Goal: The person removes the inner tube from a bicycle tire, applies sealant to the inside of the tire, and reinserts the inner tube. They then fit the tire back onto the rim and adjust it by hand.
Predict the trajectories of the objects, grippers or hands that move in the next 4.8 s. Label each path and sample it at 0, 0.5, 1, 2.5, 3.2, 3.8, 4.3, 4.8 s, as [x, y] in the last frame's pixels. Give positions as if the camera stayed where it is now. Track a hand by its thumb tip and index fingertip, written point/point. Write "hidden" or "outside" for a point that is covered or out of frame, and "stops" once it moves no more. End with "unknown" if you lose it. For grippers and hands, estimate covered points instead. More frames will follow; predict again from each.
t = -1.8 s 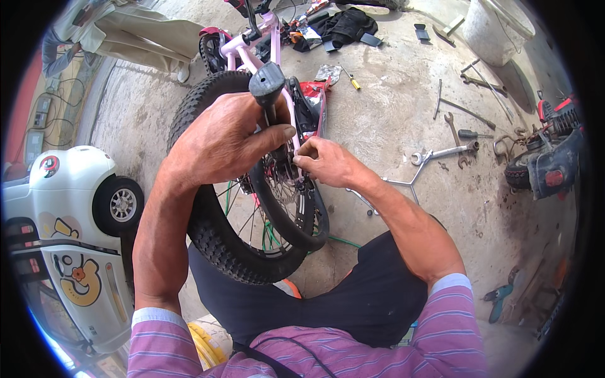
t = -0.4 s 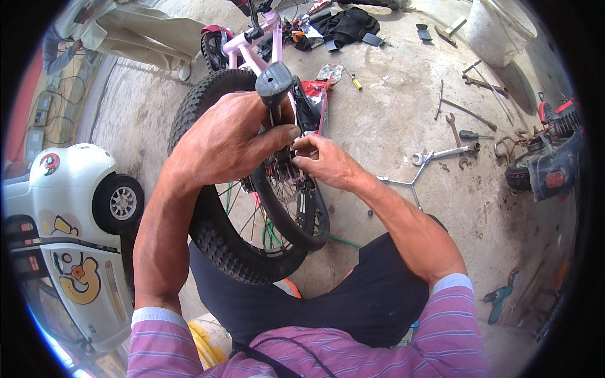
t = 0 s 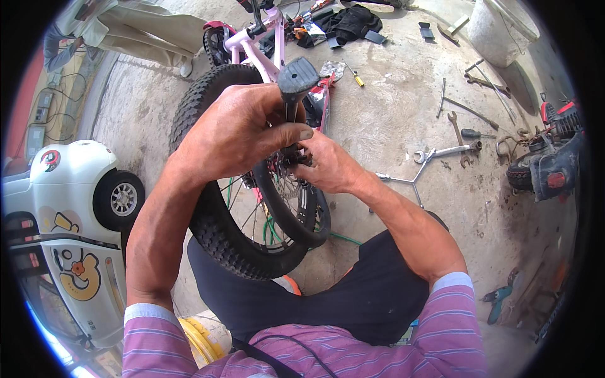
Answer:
black bicycle kickstand: [294, 113] [359, 115] [364, 151] [337, 157] stops
bicycle chain: hidden hidden hidden [211, 52] [217, 52] [255, 101] [256, 89] [252, 83]
black bicycle crank with pedals: hidden hidden [190, 17] [215, 51] [219, 47] [208, 38] [203, 35] [218, 31]
left hand: [303, 134]/[293, 124] [305, 132]/[289, 116] [180, 47]/[194, 52] [230, 99]/[233, 98] [227, 88]/[232, 88] [247, 86]/[249, 90] [238, 68]/[243, 72] [229, 48]/[231, 55]
right hand: [289, 167]/[283, 142] [364, 159]/[364, 159] [376, 170]/[384, 159] [289, 156]/[298, 131] [291, 156]/[296, 131] [306, 149]/[309, 128] [313, 156]/[319, 135] [305, 146]/[314, 127]

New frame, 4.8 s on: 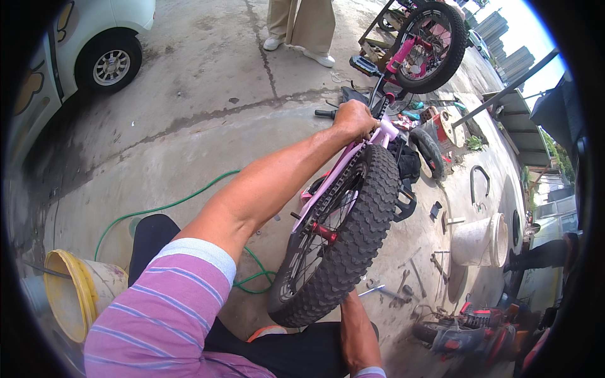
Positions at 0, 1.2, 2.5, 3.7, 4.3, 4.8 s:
bicycle wheel with fat knobby tire and red hub: [334, 233] [334, 233] [326, 238] [328, 242] stops
bicycle chain: [355, 159] [348, 156] [364, 117] stops
black bicycle crank with pedals: [381, 99] [391, 128] stops
left hand: [378, 125]/[370, 128] [390, 122]/[388, 119] [297, 214]/[293, 222] [289, 220]/[288, 211] unknown
right hand: [345, 236]/[352, 225] [453, 150]/[451, 146] [339, 257]/[339, 248] [340, 244]/[328, 261] [339, 244]/[328, 258] [339, 242]/[328, 255]

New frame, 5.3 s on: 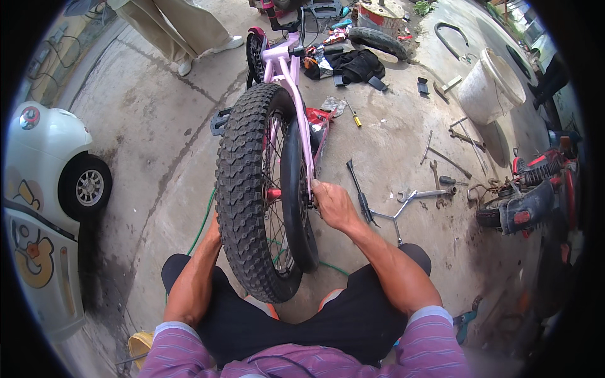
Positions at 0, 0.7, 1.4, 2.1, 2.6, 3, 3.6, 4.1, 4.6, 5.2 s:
bicycle wheel with fat knobby tire and red hub: [264, 194] [259, 203] [249, 208] [232, 181] [217, 183] [212, 181] [220, 184] [217, 181] [209, 171] [195, 170]
inflated black inner tube: [295, 198] [292, 197] [291, 195] [285, 192] [255, 198] [244, 192] [296, 214] [358, 190] [299, 201] [360, 259]
right hand: [314, 180]/[318, 199] [308, 205]/[318, 211] [305, 197]/[320, 221] [306, 161]/[313, 190] [282, 175]/[287, 209] [248, 233]/[278, 196] [323, 235]/[315, 238] [410, 230]/[413, 228] [299, 258]/[292, 214] [418, 286]/[411, 278]

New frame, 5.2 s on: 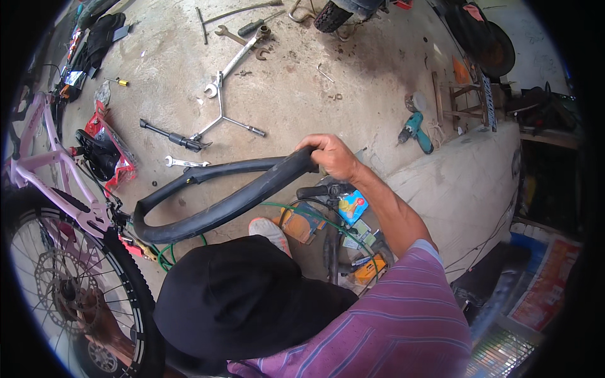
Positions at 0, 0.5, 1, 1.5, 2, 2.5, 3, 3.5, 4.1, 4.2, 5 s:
bicycle wheel with fat knobby tire and red hub: [71, 293] [79, 282] [81, 271] [84, 275] [82, 278] [83, 275] [83, 275] [76, 290] [73, 304] [73, 303] [79, 293]
inflated black inner tube: [222, 197] [333, 105] [326, 105] stops
yellow cardboard box: hidden hidden hidden hidden hidden outside [476, 8] [162, 127] [100, 219] [99, 221] [110, 203]
left hand: [85, 314]/[84, 293] [92, 307]/[93, 288] [102, 284]/[105, 270] [97, 288]/[103, 276] [94, 291]/[98, 276] [96, 291]/[97, 272] [96, 283]/[97, 271] [99, 276]/[97, 259] [101, 283]/[97, 259] [102, 283]/[98, 259] [102, 282]/[112, 267]
right hand: [311, 159]/[294, 158] [404, 134]/[401, 132] [407, 76]/[405, 75] unknown

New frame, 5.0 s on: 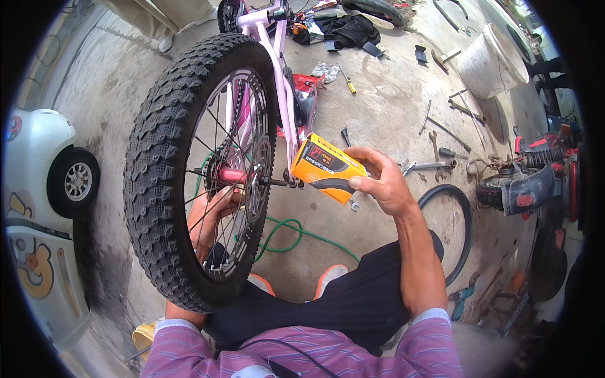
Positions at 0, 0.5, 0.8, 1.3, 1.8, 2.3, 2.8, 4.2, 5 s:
yellow cardboard box: [329, 169] [349, 162] [347, 165] [342, 184] [358, 195] [363, 202] [373, 194] [360, 205] [400, 174]
flat black inner tube: hidden hidden hidden hidden hidden hidden hidden [312, 235] [324, 210]
left hand: [227, 189]/[239, 188] [88, 256]/[97, 224] outside/[275, 362] [333, 204]/[300, 171] [350, 225]/[327, 187] [351, 221]/[336, 194] [361, 216]/[353, 185] [346, 210]/[350, 191] [307, 238]/[315, 200]
right hand: [352, 183]/[346, 153] [366, 187]/[374, 145] [372, 187]/[378, 148] [374, 209]/[378, 152] [381, 167]/[368, 151] [395, 181]/[386, 159] [409, 184]/[398, 154] [399, 183]/[389, 162] [439, 159]/[428, 138]

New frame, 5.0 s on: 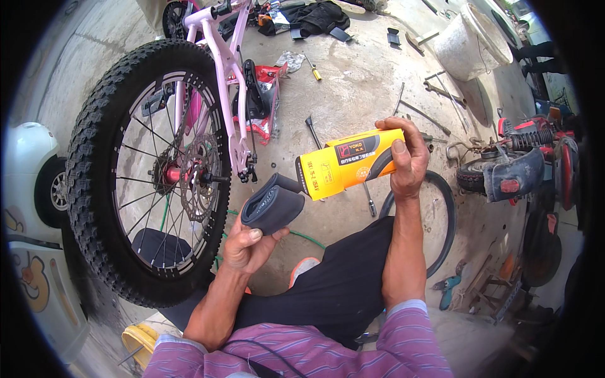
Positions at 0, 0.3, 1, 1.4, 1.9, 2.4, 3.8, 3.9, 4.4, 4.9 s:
flat black inner tube: [273, 204] [268, 204] [291, 195] [305, 181] [298, 181] [329, 182] [259, 205] [237, 211] [179, 217] [149, 220]
left hand: [255, 234]/[266, 194] [230, 213]/[260, 183] [282, 216]/[273, 177] [296, 208]/[278, 170] [269, 203]/[268, 170] [301, 225]/[289, 206] [239, 272]/[226, 250] [204, 298]/[194, 266] [136, 346]/[109, 248] [112, 337]/[92, 226]
right hand: [397, 143]/[386, 120] [399, 144]/[386, 123] [305, 200]/[308, 165] [312, 200]/[316, 154] [341, 190]/[339, 158] [365, 167]/[365, 134] [302, 183]/[296, 150] [296, 178]/[283, 146] [253, 202]/[243, 168] [212, 206]/[217, 169]

